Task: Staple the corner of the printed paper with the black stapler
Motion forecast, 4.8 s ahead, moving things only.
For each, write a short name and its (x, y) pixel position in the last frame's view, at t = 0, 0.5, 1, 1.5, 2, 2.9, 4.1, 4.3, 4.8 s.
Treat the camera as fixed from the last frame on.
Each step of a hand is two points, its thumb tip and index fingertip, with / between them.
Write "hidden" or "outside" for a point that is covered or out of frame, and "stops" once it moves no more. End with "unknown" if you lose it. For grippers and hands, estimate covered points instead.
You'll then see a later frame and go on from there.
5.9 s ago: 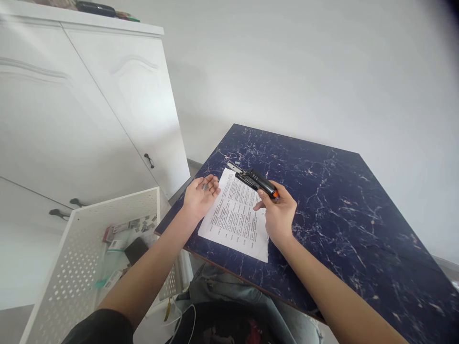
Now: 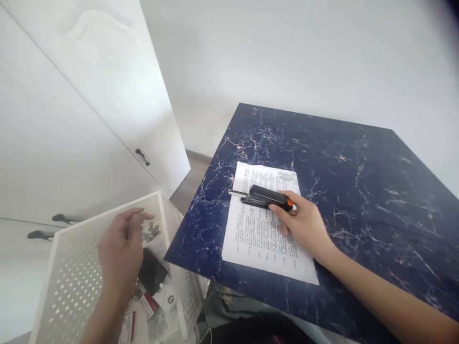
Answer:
black stapler with orange button: (267, 199) (287, 207) (288, 207) (307, 196) stops
strip of staples: hidden hidden (240, 152) (279, 174) (274, 180) (270, 180) hidden hidden hidden
right hand: (273, 206)/(273, 198) (296, 215)/(292, 208) (297, 214)/(294, 208) (313, 204)/(311, 199) (316, 203)/(315, 200) (317, 203)/(314, 198) (317, 204)/(315, 200) (317, 204)/(316, 201) (314, 204)/(313, 198)

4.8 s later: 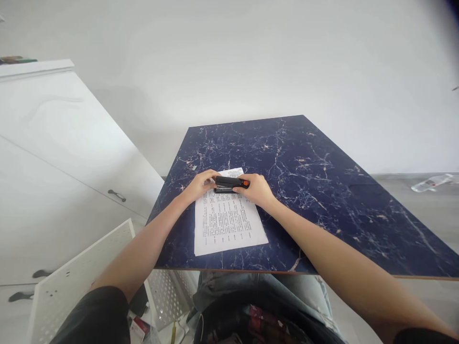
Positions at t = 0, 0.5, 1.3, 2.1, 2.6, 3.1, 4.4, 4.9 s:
black stapler with orange button: (231, 184) (229, 185) (276, 176) (261, 182) (295, 171) (295, 173) (290, 178) (279, 175)
printed paper sheets: (227, 211) (227, 211) (274, 202) (255, 212) (256, 207) (254, 209) (257, 224) (256, 222)
left hand: (218, 183)/(222, 179) (207, 172)/(209, 171) (208, 171)/(210, 172) (238, 177)/(240, 173) (235, 173)/(237, 170) (235, 172)/(236, 169) (243, 179)/(245, 177) (244, 179)/(246, 178)
right hand: (236, 189)/(236, 185) (229, 189)/(228, 179) (279, 184)/(282, 180) (263, 185)/(264, 182) (295, 176)/(298, 172) (296, 177)/(291, 172) (289, 182)/(282, 177) (280, 171)/(272, 173)

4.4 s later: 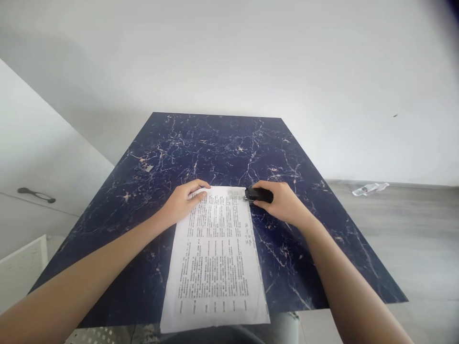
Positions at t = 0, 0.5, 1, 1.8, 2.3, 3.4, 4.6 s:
black stapler with orange button: (259, 195) (250, 194) (243, 194) (242, 195) (242, 194) (240, 197) (260, 187)
printed paper sheets: (217, 250) (214, 247) (211, 245) (207, 246) (207, 247) (209, 248) (221, 246)
right hand: (258, 200)/(251, 194) (249, 188)/(241, 188) (242, 190)/(233, 190) (239, 191)/(232, 191) (240, 191)/(232, 191) (237, 195)/(229, 193) (253, 185)/(249, 178)

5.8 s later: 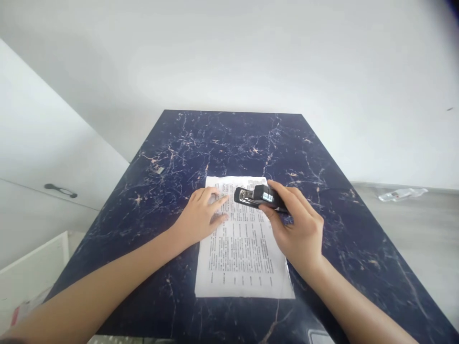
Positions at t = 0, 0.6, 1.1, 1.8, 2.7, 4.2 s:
black stapler with orange button: (260, 198) (242, 207) (239, 207) (245, 205) (250, 202) (239, 209)
strip of staples: hidden hidden hidden hidden (197, 185) (298, 178)
left hand: (225, 216)/(228, 199) (226, 219)/(224, 201) (220, 218)/(222, 201) (212, 202)/(212, 187) (197, 192)/(203, 184) (154, 170)/(162, 163)
right hand: (264, 205)/(260, 186) (261, 198)/(258, 187) (259, 199)/(254, 198) (259, 212)/(252, 202) (257, 208)/(257, 198) (299, 180)/(299, 177)

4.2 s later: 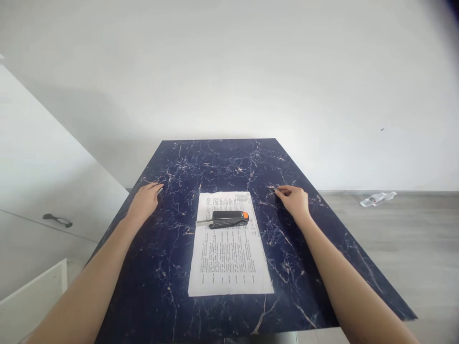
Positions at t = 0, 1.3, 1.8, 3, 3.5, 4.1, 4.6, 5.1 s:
black stapler with orange button: (229, 219) (229, 219) (229, 219) (229, 219) (227, 220) (227, 219) (266, 222) (287, 223)
printed paper sheets: (229, 242) (229, 242) (229, 242) (229, 242) (229, 242) (229, 245) (272, 247) (289, 247)
strip of staples: hidden (197, 208) (203, 225) (197, 225) hidden hidden hidden hidden
left hand: (157, 192)/(163, 186) (202, 213)/(205, 205) (208, 227)/(211, 222) (198, 230)/(208, 217) (211, 222)/(214, 217) (206, 207)/(206, 205) (208, 209)/(208, 211) (211, 216)/(203, 226)
right hand: (277, 192)/(278, 190) (281, 193)/(277, 189) (279, 193)/(275, 191) (269, 191)/(267, 188) (232, 225)/(223, 217) (237, 227)/(230, 219) (280, 232)/(271, 225) (318, 191)/(320, 205)

